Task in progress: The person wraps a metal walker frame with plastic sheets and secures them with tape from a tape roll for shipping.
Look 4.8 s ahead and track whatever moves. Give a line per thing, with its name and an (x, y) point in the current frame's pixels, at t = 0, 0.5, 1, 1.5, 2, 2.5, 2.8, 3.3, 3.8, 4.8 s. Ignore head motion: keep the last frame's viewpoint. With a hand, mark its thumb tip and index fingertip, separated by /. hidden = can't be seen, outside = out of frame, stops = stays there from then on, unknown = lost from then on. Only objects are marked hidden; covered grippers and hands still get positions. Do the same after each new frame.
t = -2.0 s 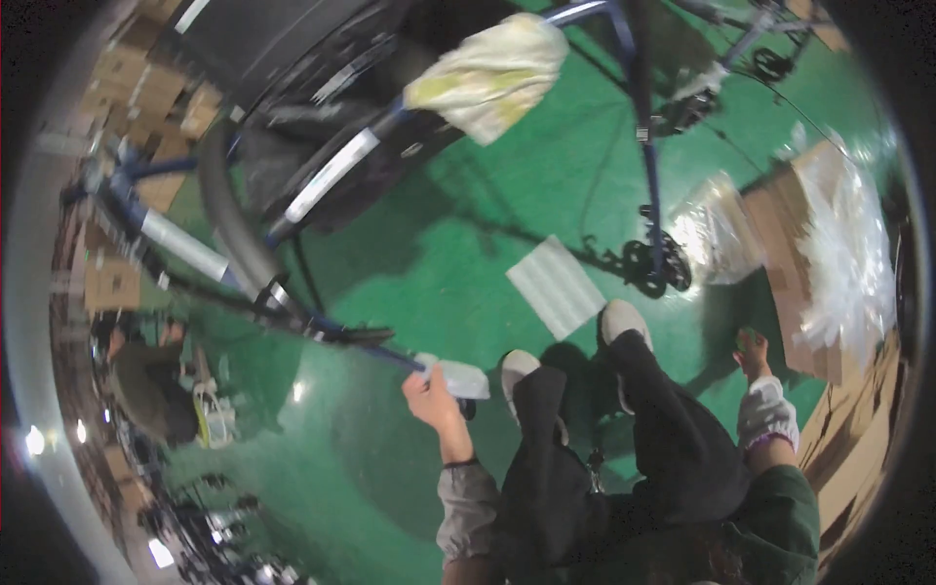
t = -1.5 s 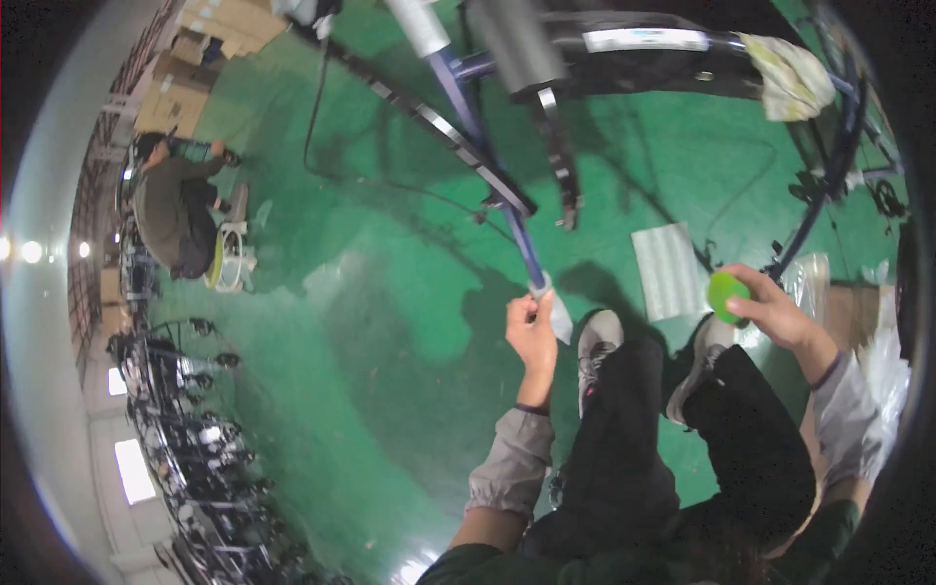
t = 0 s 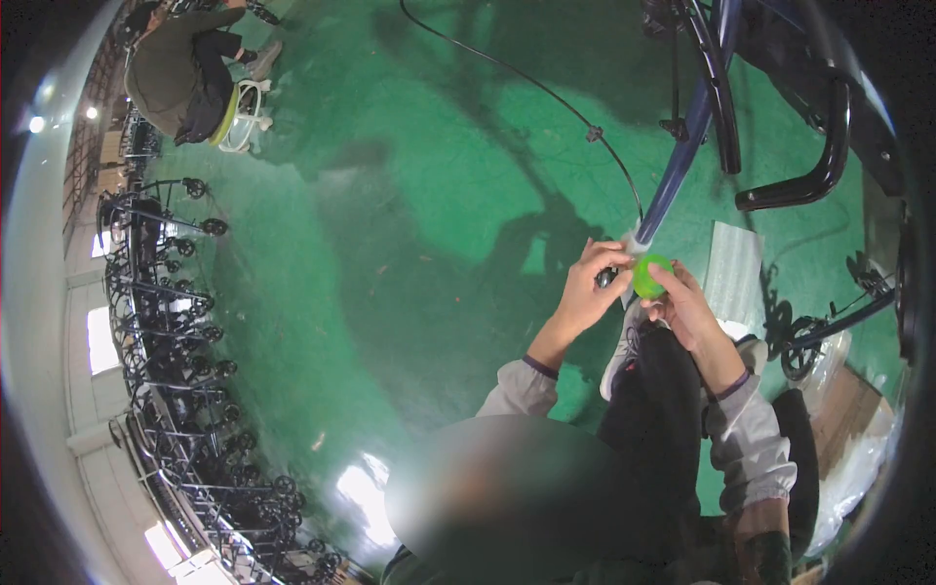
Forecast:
green tape roll: (652, 276) (655, 273) (631, 204) (615, 218) (618, 237) (622, 260) (669, 231) (624, 219) (600, 285) hidden
white foam wrapping sheet: (632, 252) (630, 272) (635, 263) (638, 262) (639, 252) (630, 250) (632, 264) (633, 266) (632, 264) (620, 285)
left hand: (627, 272)/(630, 266) (616, 248)/(621, 251) (620, 242)/(623, 244) (634, 236)/(614, 213) (607, 225)/(605, 217) (603, 230)/(613, 232) (618, 230)/(625, 232) (621, 192)/(623, 197) (610, 280)/(604, 259) (627, 250)/(621, 236)
right hand: (650, 265)/(656, 271) (655, 264)/(659, 267) (640, 192)/(640, 190) (633, 186)/(630, 191) (606, 243)/(591, 226) (627, 271)/(620, 269) (679, 235)/(674, 226) (651, 213)/(646, 213) (604, 322)/(637, 257) (755, 267)/(751, 270)

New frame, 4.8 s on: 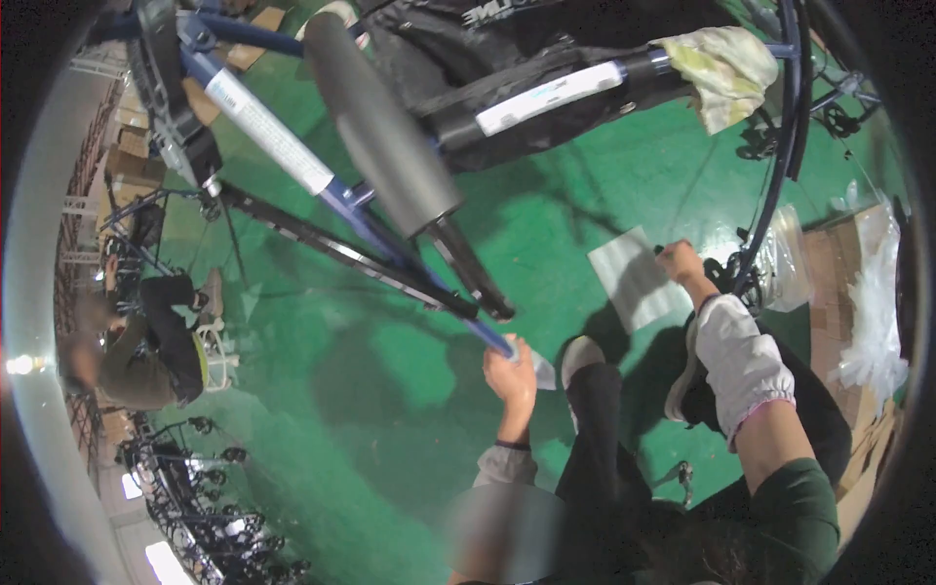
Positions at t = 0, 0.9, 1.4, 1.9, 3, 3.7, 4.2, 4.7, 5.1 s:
green tape roll: hidden hidden (790, 271) hidden (776, 260) (773, 263) (776, 263) (779, 263) (783, 240)
white foam wrapping sheet: (636, 278) (740, 313) (712, 258) (724, 232) (742, 246) (756, 272) stops
left hand: (524, 341)/(515, 334) (714, 299)/(705, 298) (693, 227)/(662, 221) (695, 215)/(701, 207) (717, 243)/(730, 232) (754, 264)/(743, 236) (761, 268)/(765, 253) (759, 269)/(762, 258) (761, 263)/(757, 258)
right hand: (661, 253)/(661, 257) (761, 304)/(761, 311) (780, 246)/(774, 249) (784, 211)/(782, 218) (773, 258)/(772, 259) (771, 262)/(771, 264) (776, 277)/(772, 274) (775, 251)/(776, 255) (771, 244)/(780, 254)

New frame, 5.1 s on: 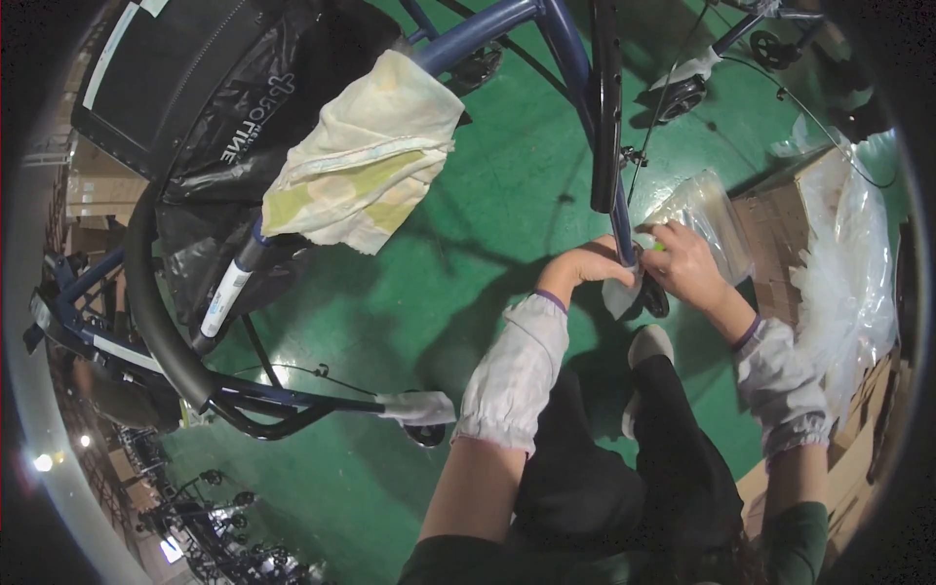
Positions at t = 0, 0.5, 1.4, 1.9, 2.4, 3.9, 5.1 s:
green tape roll: (658, 249) (647, 239) (626, 221) (605, 238) (605, 266) (596, 232) (658, 249)
left hand: (633, 279)/(628, 274) (630, 290)/(639, 255) (631, 277)/(611, 223) (629, 280)/(600, 222) (631, 279)/(588, 261) (603, 218)/(597, 226) (636, 269)/(613, 263)
right hand: (640, 258)/(655, 266) (627, 275)/(625, 276) (628, 251)/(615, 199) (635, 243)/(625, 202) (590, 285)/(587, 282) (594, 222)/(599, 221) (645, 256)/(651, 254)

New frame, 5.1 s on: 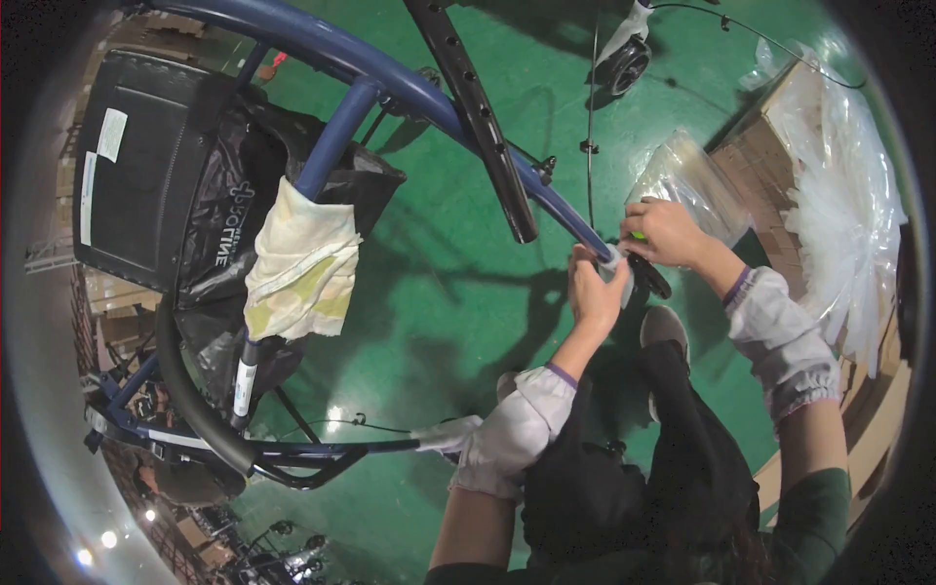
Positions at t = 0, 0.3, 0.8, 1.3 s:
white foam wrapping sheet: (619, 275) (613, 264) (608, 265) (646, 289)
left hand: (621, 261)/(598, 259) (618, 257)/(607, 265) (616, 247)/(596, 243) (604, 314)/(592, 302)
right hand: (627, 245)/(634, 241) (687, 217)/(691, 222) (733, 305)/(735, 303) (812, 367)/(808, 341)

